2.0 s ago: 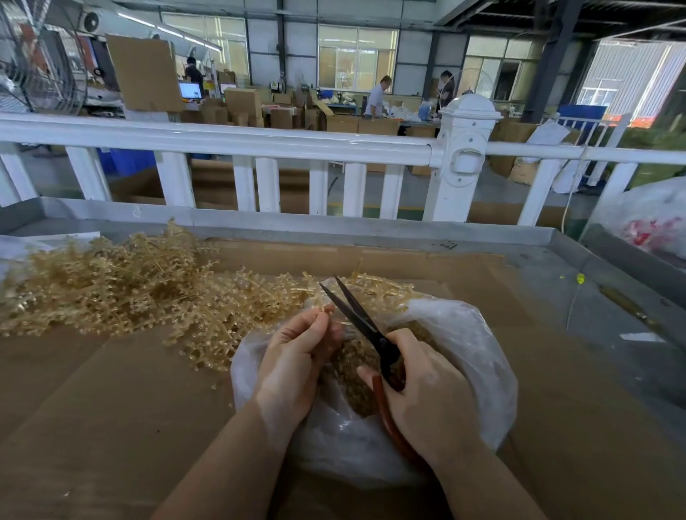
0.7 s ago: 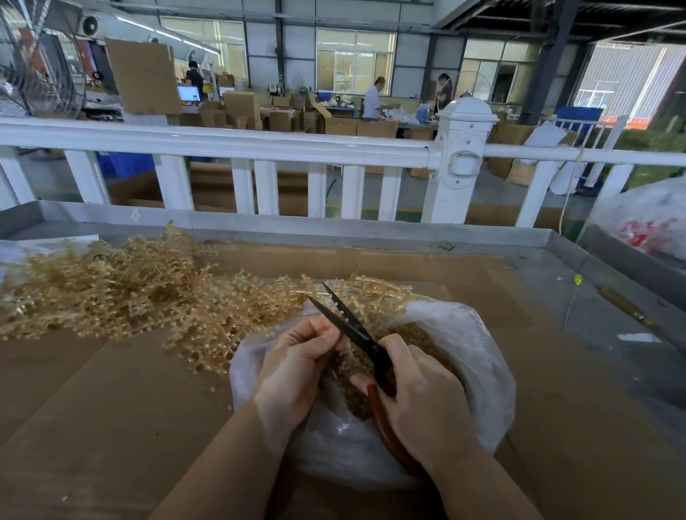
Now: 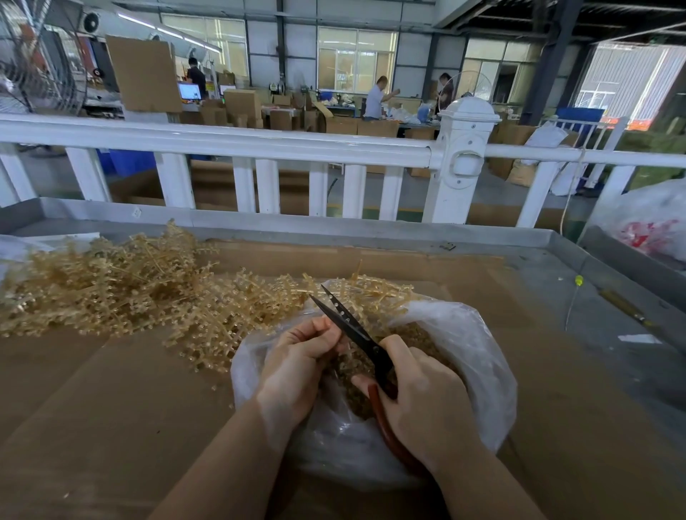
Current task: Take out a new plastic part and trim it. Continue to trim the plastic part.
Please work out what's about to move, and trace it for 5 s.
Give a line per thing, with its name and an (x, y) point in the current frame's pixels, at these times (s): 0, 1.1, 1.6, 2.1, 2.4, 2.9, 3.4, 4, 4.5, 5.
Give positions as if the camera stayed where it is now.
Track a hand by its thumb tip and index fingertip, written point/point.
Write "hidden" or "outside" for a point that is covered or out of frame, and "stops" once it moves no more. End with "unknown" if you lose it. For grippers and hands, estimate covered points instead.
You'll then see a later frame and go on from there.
black scissors with red handle: (376, 353) (381, 353) (381, 355) (377, 355) (378, 355) (381, 354) (381, 355) (392, 336) (403, 338) (415, 335)
gold plastic branched part: (338, 325) (341, 328) (340, 328) (337, 330) (340, 332) (342, 334) (342, 334) (368, 343) (371, 334) (367, 328)
left hand: (344, 335)/(345, 333) (348, 335)/(350, 336) (350, 336)/(350, 336) (347, 336)/(347, 335) (347, 337)/(351, 335) (348, 343)/(351, 334) (352, 341)/(354, 336) (377, 337)/(394, 341) (368, 331)/(386, 330) (374, 334)/(365, 334)
right hand: (353, 374)/(374, 354) (354, 369)/(376, 354) (357, 367)/(374, 354) (351, 373)/(373, 360) (355, 373)/(374, 361) (355, 374)/(373, 356) (354, 372)/(373, 355) (379, 356)/(381, 331) (388, 348)/(390, 320) (392, 349)/(398, 321)

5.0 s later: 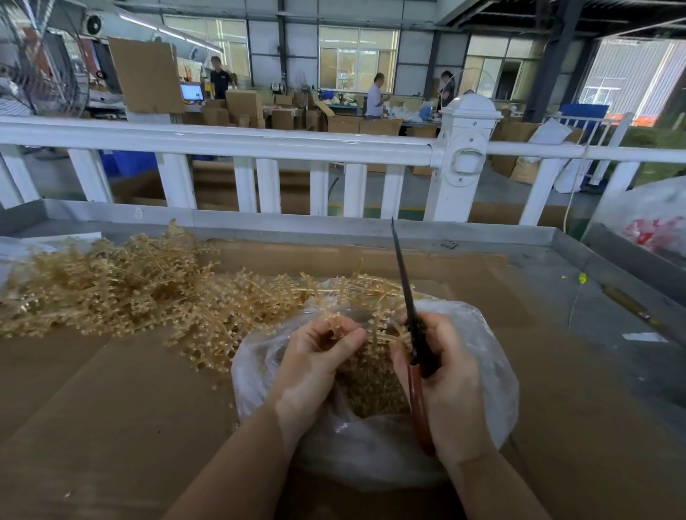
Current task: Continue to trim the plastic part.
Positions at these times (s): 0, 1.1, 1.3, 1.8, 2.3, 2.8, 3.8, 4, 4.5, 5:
black scissors with red handle: (416, 335) (394, 338) (398, 337) (401, 336) (397, 337) (380, 355) stops
gold plastic branched part: (367, 327) (320, 307) (314, 305) (347, 329) (315, 317) (307, 308) (315, 311) (315, 310) (319, 307) (330, 318)
left hand: (374, 333)/(365, 333) (331, 314)/(328, 309) (326, 311)/(321, 313) (374, 349)/(367, 334) (338, 327)/(324, 313) (325, 328)/(310, 312) (339, 329)/(327, 312) (334, 323)/(333, 319) (343, 332)/(343, 325) (354, 338)/(350, 335)
right hand: (392, 348)/(398, 320) (370, 357)/(387, 322) (374, 355)/(390, 320) (379, 349)/(386, 317) (370, 357)/(384, 326) (359, 375)/(374, 351) (356, 375)/(376, 362) (358, 373)/(376, 359) (359, 370)/(374, 357) (359, 371)/(379, 361)

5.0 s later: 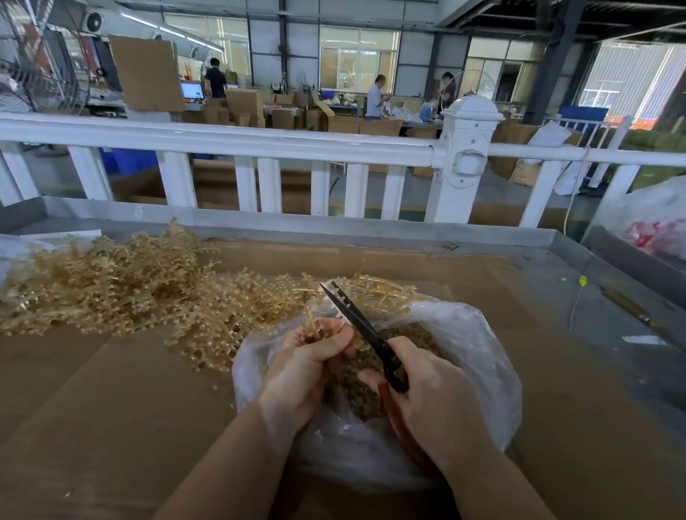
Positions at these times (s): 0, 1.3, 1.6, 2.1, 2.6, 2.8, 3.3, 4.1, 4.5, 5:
black scissors with red handle: (385, 352) (384, 354) (386, 354) (387, 356) (388, 357) (389, 357) (399, 345) (394, 345) (383, 355) (382, 356)
gold plastic branched part: (332, 318) (335, 324) (336, 324) (341, 334) (340, 334) (341, 334) (339, 315) (316, 300) (307, 298) (313, 303)
left hand: (357, 339)/(352, 336) (351, 331)/(353, 329) (352, 330)/(353, 332) (361, 338)/(359, 339) (356, 337)/(358, 340) (355, 336)/(356, 338) (366, 349)/(358, 322) (328, 324)/(319, 310) (321, 317)/(313, 307) (328, 326)/(324, 315)
right hand: (361, 372)/(380, 362) (359, 370)/(379, 363) (359, 370)/(379, 363) (361, 370)/(378, 362) (361, 370)/(377, 361) (363, 370)/(378, 361) (375, 358)/(385, 348) (365, 368)/(379, 343) (361, 376)/(372, 355) (359, 378)/(369, 357)

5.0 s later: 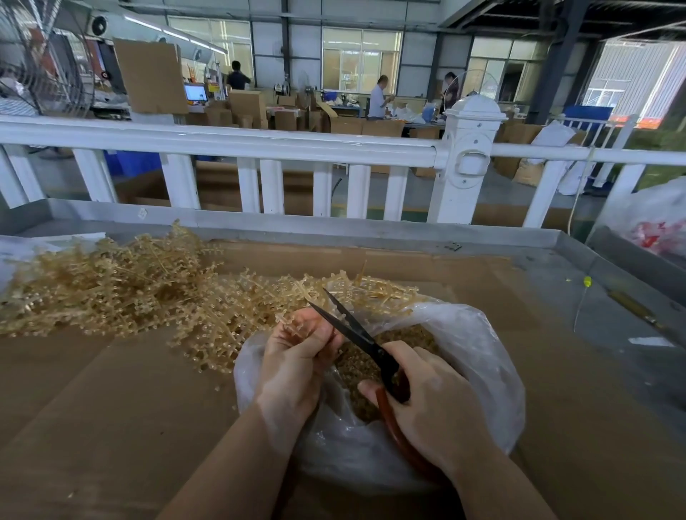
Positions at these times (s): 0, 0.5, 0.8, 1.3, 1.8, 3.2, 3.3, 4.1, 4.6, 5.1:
gold plastic branched part: (315, 305) (316, 306) (313, 305) (313, 299) (306, 299) (323, 303) (323, 303) (327, 305) (332, 308) (338, 304)
left hand: (330, 327)/(326, 316) (334, 326)/(322, 316) (329, 324)/(322, 316) (325, 326)/(321, 317) (320, 325)/(310, 315) (342, 334)/(334, 324) (342, 335)/(334, 324) (338, 338)/(330, 326) (341, 349)/(330, 333) (349, 342)/(347, 329)

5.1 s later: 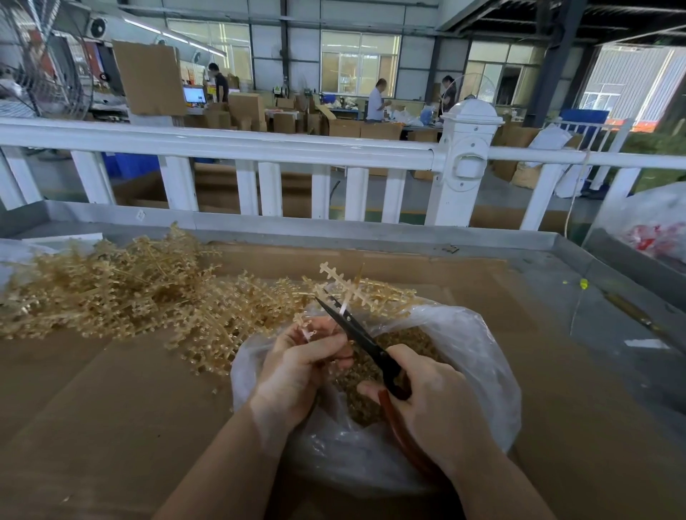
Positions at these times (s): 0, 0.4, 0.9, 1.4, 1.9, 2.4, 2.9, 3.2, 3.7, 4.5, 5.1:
gold plastic branched part: (336, 307) (318, 305) (305, 304) (309, 304) (296, 304) (303, 305) (301, 305) (305, 305) (305, 308) (298, 313) (301, 312)
left hand: (346, 345)/(345, 331) (338, 338)/(325, 321) (326, 333)/(315, 318) (321, 325)/(319, 311) (315, 318)/(307, 317) (311, 322)/(313, 317) (312, 322)/(315, 319) (309, 321)/(313, 319) (311, 314)/(315, 322) (304, 314)/(306, 323) (308, 315)/(308, 318)
right hand: (355, 384)/(375, 368) (357, 388)/(371, 368) (357, 391)/(369, 369) (354, 394)/(367, 371) (361, 386)/(373, 363) (360, 392)/(369, 360) (358, 396)/(368, 365) (357, 396)/(371, 362) (360, 399)/(377, 364) (365, 399)/(378, 363) (359, 399)/(379, 372)

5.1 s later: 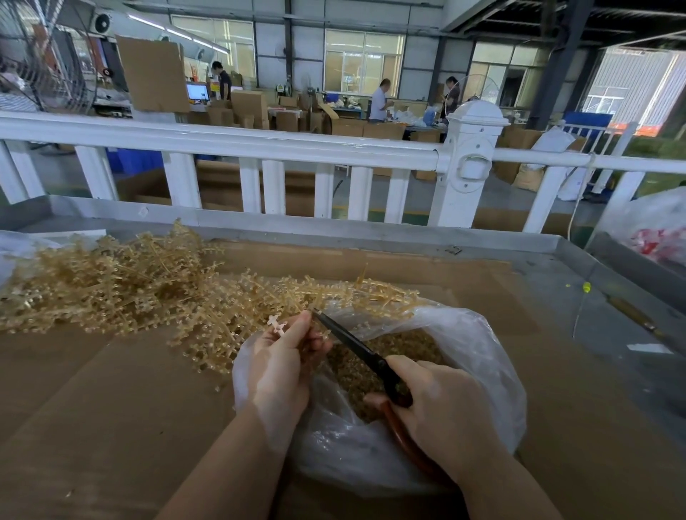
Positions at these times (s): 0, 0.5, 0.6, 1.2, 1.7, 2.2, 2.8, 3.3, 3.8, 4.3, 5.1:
black scissors with red handle: (383, 369) (399, 351) (398, 351) (387, 356) stops
gold plastic branched part: (304, 311) (331, 310) (331, 311) (326, 318) (328, 324) (333, 327) (331, 327) (333, 330) (333, 330) (341, 341) (340, 339)
left hand: (311, 314)/(311, 317) (338, 325)/(334, 309) (340, 327)/(339, 318) (331, 326)/(330, 320) (339, 335)/(345, 329) (348, 336)/(349, 332) (344, 340)/(349, 332) (351, 338)/(356, 335) (350, 337)/(359, 331) (359, 342)/(360, 342) (355, 342)/(352, 340)
right hand: (362, 399)/(382, 373) (374, 368)/(385, 359) (374, 369)/(383, 356) (363, 379)/(374, 353) (362, 379)/(377, 357) (361, 382)/(383, 357) (356, 383)/(376, 360) (358, 376)/(378, 360) (355, 375)/(373, 360) (379, 390)/(382, 356) (372, 386)/(380, 359)

